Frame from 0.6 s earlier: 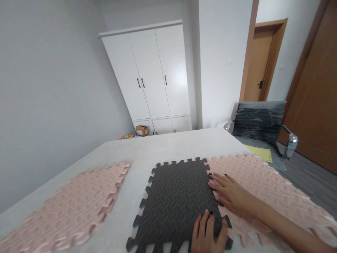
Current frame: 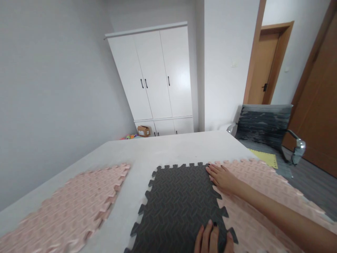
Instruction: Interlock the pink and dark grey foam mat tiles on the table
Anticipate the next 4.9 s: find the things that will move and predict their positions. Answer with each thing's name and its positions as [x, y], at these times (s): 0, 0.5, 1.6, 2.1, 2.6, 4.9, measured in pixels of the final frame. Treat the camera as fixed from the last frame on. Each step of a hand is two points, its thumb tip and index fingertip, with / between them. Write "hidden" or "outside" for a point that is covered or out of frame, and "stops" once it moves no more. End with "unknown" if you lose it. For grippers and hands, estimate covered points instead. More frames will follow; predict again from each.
pink foam mat tile: [73, 207] [73, 207] [73, 207] [90, 185] [102, 170] [223, 147]
left hand: [225, 235]/[230, 235] [225, 234]/[228, 235] outside/[216, 244] unknown
right hand: [212, 177]/[206, 169] [213, 178]/[207, 170] [213, 178]/[209, 169] [214, 178]/[209, 169] [217, 163]/[212, 159] [254, 155]/[255, 157]

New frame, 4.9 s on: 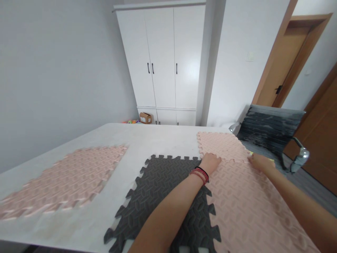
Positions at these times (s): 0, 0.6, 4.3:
right hand: [251, 157]/[252, 159] [228, 166]/[223, 163] [247, 168]/[249, 164]

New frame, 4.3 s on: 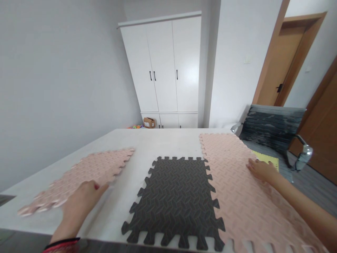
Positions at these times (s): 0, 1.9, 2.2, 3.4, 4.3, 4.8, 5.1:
right hand: [248, 165]/[250, 162] [243, 161]/[242, 159] [211, 156]/[209, 149] [202, 157]/[202, 153] [202, 157]/[201, 153] [189, 163]/[186, 159] [189, 162]/[185, 159]

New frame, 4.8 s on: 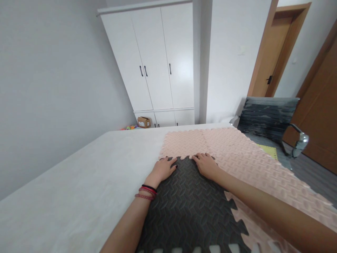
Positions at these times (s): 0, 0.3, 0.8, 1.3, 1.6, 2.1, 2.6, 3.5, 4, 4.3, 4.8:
dark grey foam mat tile: [190, 197] [190, 197] [190, 197] [190, 197] [190, 197] [190, 197] [190, 197] [190, 197] [190, 197] [190, 197] [188, 185]
pink foam mat tile: [265, 192] [265, 192] [265, 192] [265, 192] [265, 192] [265, 192] [265, 192] [265, 192] [265, 192] [265, 192] [249, 177]
left hand: [177, 166]/[177, 159] [176, 167]/[176, 159] [184, 168]/[182, 158] [184, 168]/[181, 158] [183, 168]/[180, 158] [183, 167]/[180, 157] [183, 166]/[180, 157] [182, 167]/[180, 157] [176, 165]/[175, 159] [162, 155]/[164, 153] [167, 160]/[164, 151]
right hand: [198, 163]/[193, 159] [197, 163]/[192, 159] [195, 162]/[192, 161] [209, 154]/[209, 155] [209, 150]/[210, 151] [205, 144]/[205, 141] [204, 136]/[202, 133] [204, 136]/[202, 134] [210, 136]/[208, 132] [240, 139]/[239, 138] [245, 142]/[245, 143]

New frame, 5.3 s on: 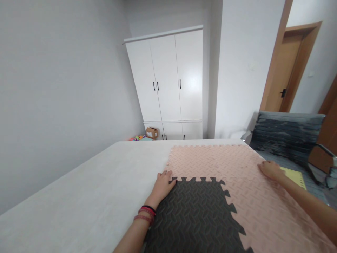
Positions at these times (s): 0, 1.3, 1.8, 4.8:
dark grey foam mat tile: [195, 214] [195, 225] stops
pink foam mat tile: [271, 212] [280, 224] [280, 224] hidden
left hand: [174, 180]/[172, 173] [174, 181]/[170, 175] [174, 180]/[170, 174] [183, 200]/[176, 178]

